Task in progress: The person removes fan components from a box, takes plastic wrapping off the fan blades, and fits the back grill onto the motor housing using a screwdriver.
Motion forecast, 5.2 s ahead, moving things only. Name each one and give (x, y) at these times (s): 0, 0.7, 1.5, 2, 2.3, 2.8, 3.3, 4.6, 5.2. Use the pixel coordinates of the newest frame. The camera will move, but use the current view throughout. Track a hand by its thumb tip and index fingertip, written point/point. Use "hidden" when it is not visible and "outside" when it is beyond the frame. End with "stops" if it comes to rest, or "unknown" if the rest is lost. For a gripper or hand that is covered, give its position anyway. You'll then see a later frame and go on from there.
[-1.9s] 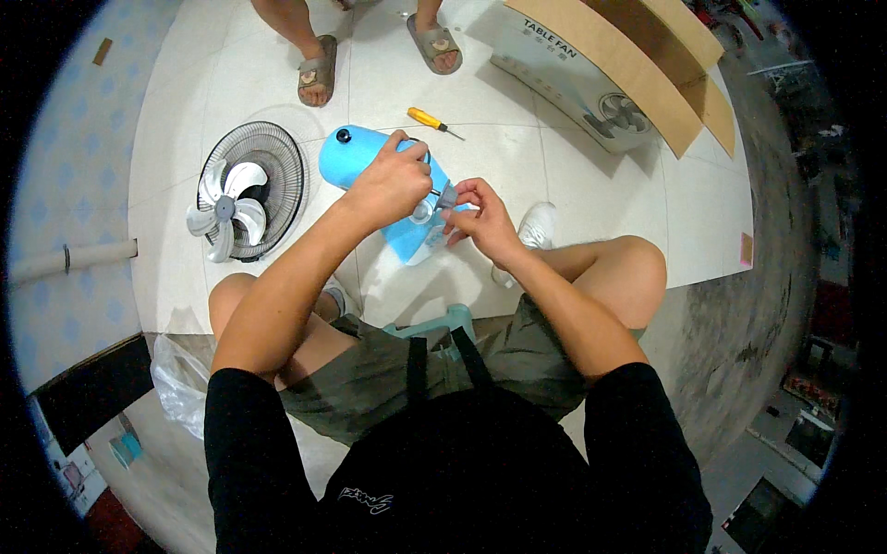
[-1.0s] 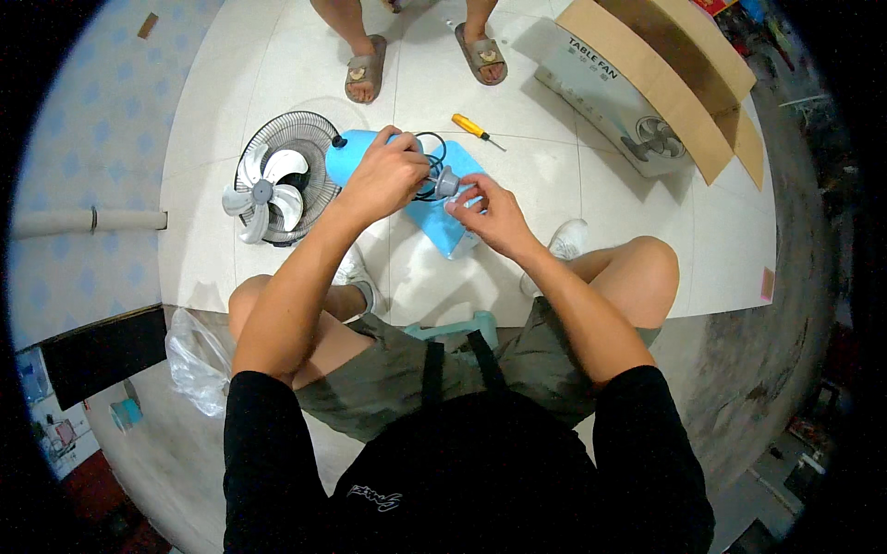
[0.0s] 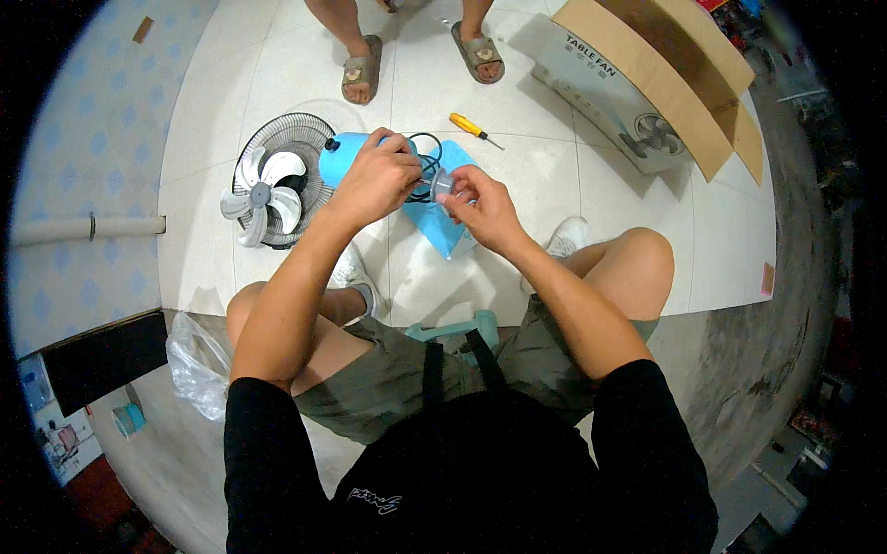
blue fan motor and base: (388, 175) (400, 172) (329, 201) (344, 185) (395, 154) (374, 107) (353, 107) stops
small gray blade cap: (442, 184) (517, 145) stops
silver fan blade: (261, 195) (261, 195) (261, 195) (261, 195) (261, 195) (261, 195) (261, 195) (274, 200) (415, 205)
left hand: (417, 184)/(415, 174) (413, 193)/(417, 182) (439, 207)/(441, 205) (475, 200)/(478, 199) (467, 213)/(468, 210) (407, 186)/(409, 185) (352, 229)/(354, 210) (290, 172)/(286, 169) (374, 229)/(384, 187)
right hand: (439, 188)/(449, 187) (471, 186)/(470, 184) (432, 220)/(435, 205) (428, 185)/(436, 175) (422, 162)/(431, 155) (393, 121)/(410, 109) (363, 196)/(362, 194) (325, 182)/(328, 186) (458, 208)/(468, 217)

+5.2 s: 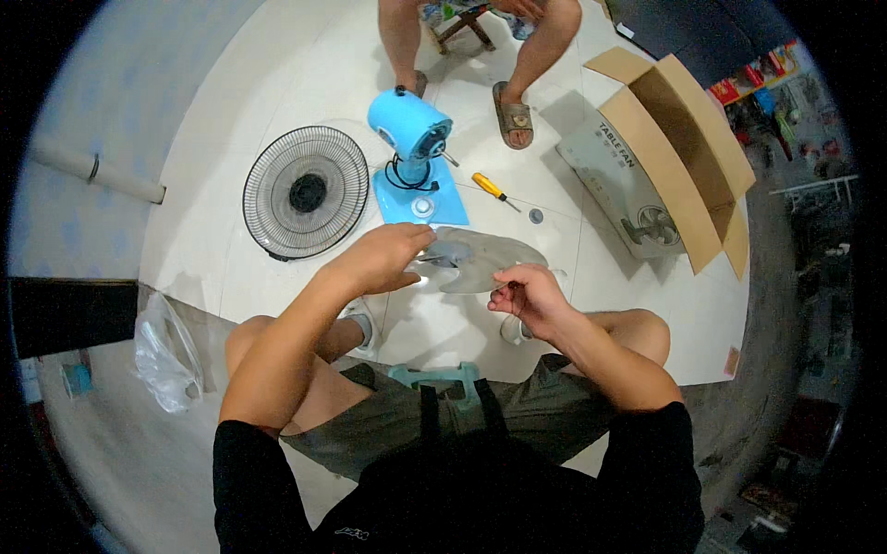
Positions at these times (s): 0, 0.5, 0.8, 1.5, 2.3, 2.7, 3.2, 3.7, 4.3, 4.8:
silver fan blade: (464, 258) (484, 241) (507, 240) (504, 236) (504, 266) (507, 269) (499, 254) (489, 235) (500, 257) (462, 313)
left hand: (414, 269)/(433, 231) (437, 246)/(444, 237) (442, 246)/(447, 232) (447, 244)/(451, 230) (451, 241)/(438, 196) (429, 258)/(429, 243) (421, 269)/(431, 257) (437, 267)/(441, 262) (432, 287)/(433, 287) (420, 314)/(419, 308)
right hand: (499, 268)/(506, 278) (554, 191)/(533, 220) (549, 220)/(546, 223) (507, 250)/(520, 234) (522, 251)/(515, 250) (526, 264)/(519, 263) (560, 219)/(550, 225) (517, 237)/(511, 243) (479, 294)/(475, 288) (463, 329)/(463, 323)

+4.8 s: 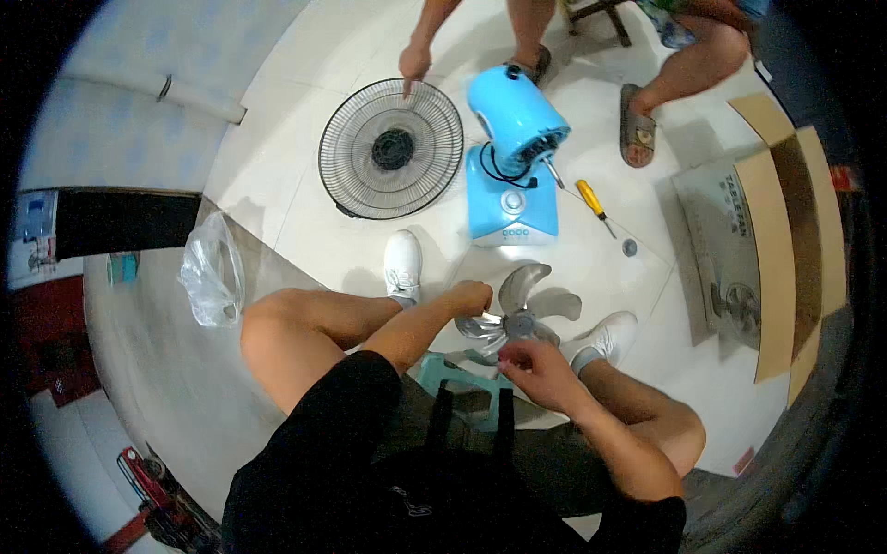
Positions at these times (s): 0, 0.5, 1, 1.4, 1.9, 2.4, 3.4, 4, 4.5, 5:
black rear wire grill: (392, 148) (391, 148) (380, 140) (378, 158) (333, 128) (294, 166) (512, 393) (571, 307) (602, 256) (549, 174)
front wire grill with solid hub: (392, 150) (392, 150) (383, 146) (382, 164) (377, 153) stops
left hand: (475, 311)/(476, 304) (408, 219)/(406, 207) (376, 201)/(372, 189) (362, 216)/(365, 208) (280, 122)/(278, 120) (195, 135)/(196, 156) (555, 466)/(534, 443) (582, 494)/(682, 449) (516, 311)/(569, 245) (467, 199)/(505, 130)
right hand: (507, 371)/(510, 360) (517, 350)/(514, 338) (514, 353)/(517, 339) (517, 361)/(521, 348) (512, 353)/(516, 340) (517, 350)/(522, 338) (474, 334)/(486, 313) (526, 276)/(540, 272) (579, 230)/(591, 229) (551, 186)/(557, 167)

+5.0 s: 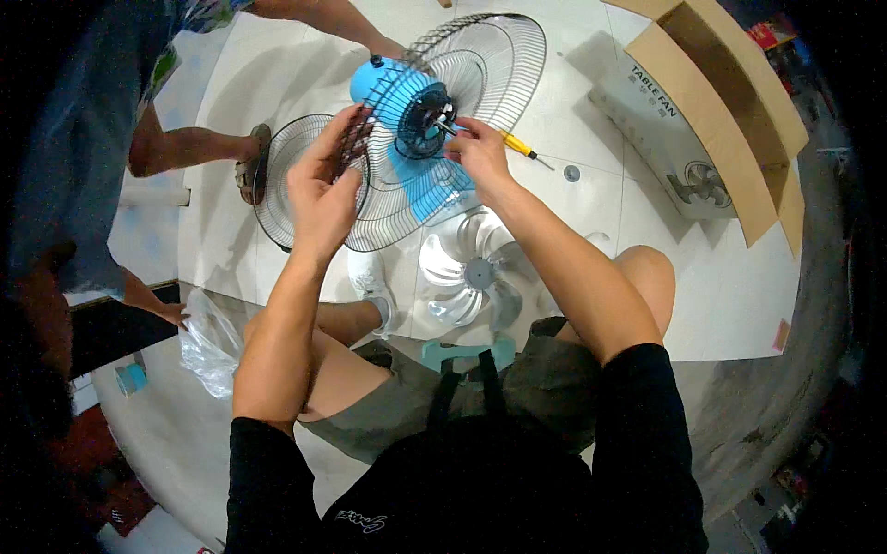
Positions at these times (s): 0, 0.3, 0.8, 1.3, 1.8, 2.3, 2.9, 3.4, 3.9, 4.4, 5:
left hand: (356, 170)/(359, 104) (351, 155)/(353, 92) (370, 141)/(367, 84) (320, 92)/(353, 83) (372, 86)/(372, 56) (387, 88)/(378, 58) (391, 90)/(387, 53) (393, 85)/(392, 48) (393, 86)/(392, 48) (387, 84)/(386, 50) (388, 85)/(380, 52)
right hand: (449, 139)/(451, 121) (436, 134)/(443, 111) (408, 128)/(435, 107) (408, 129)/(448, 103) (403, 124)/(443, 99) (414, 118)/(443, 112) (436, 98)/(423, 133) (422, 111)/(427, 126) (408, 141)/(453, 97) (411, 143)/(451, 95) (408, 141)/(434, 94)

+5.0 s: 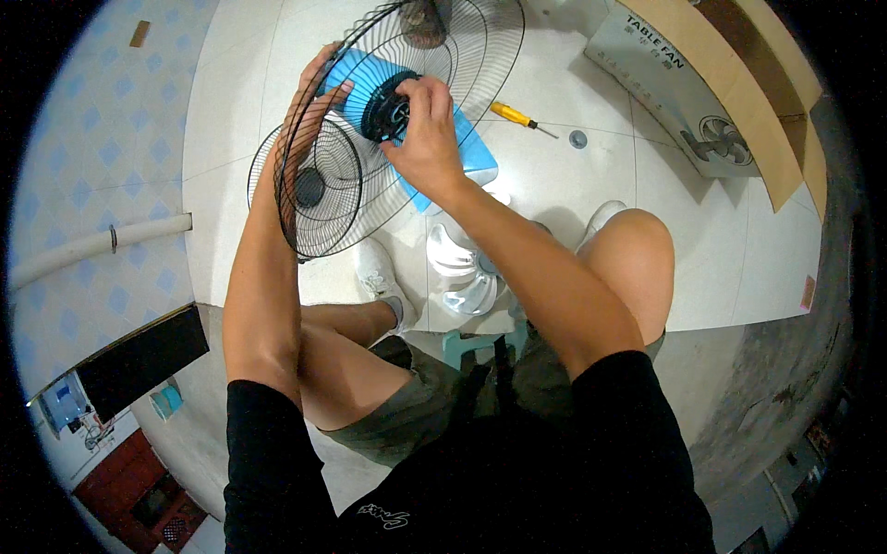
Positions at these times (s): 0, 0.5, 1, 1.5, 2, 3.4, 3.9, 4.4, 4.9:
right hand: (387, 138)/(403, 82) (387, 130)/(416, 73) (371, 134)/(423, 83) (371, 123)/(426, 84) (384, 109)/(428, 94) (389, 110)/(430, 90) (378, 108)/(420, 95) (407, 81)/(400, 121) (419, 75)/(401, 113)

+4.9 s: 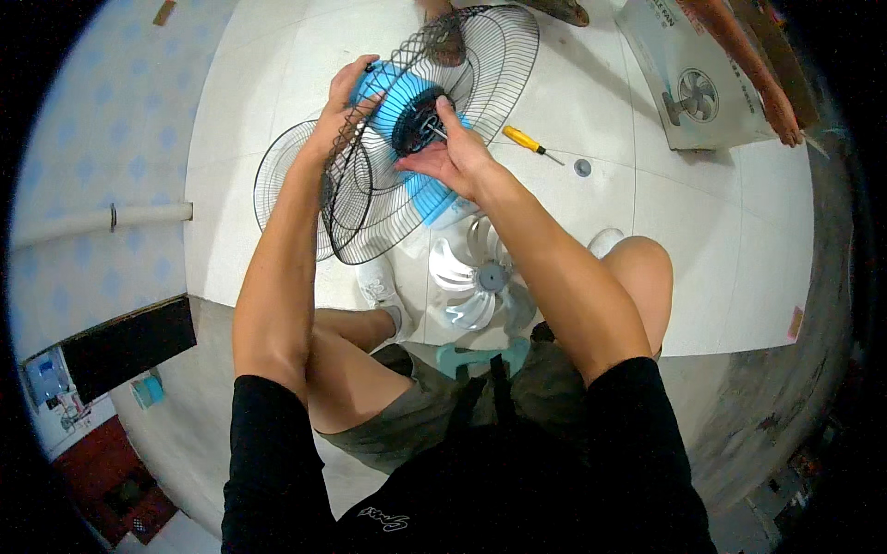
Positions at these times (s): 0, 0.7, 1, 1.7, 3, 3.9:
black rear wire grill: (423, 127) (411, 137) (443, 134) (415, 126) (443, 155) (583, 160)
left hand: (383, 93)/(376, 58) (408, 96)/(392, 56) (415, 88)/(399, 48) (390, 93)/(383, 56) (384, 99)/(374, 59) (387, 91)/(377, 52)
right hand: (444, 94)/(420, 129) (427, 138)/(457, 107) (444, 142)/(469, 95) (412, 143)/(452, 107) (442, 130)/(435, 128) (584, 151)/(574, 158)

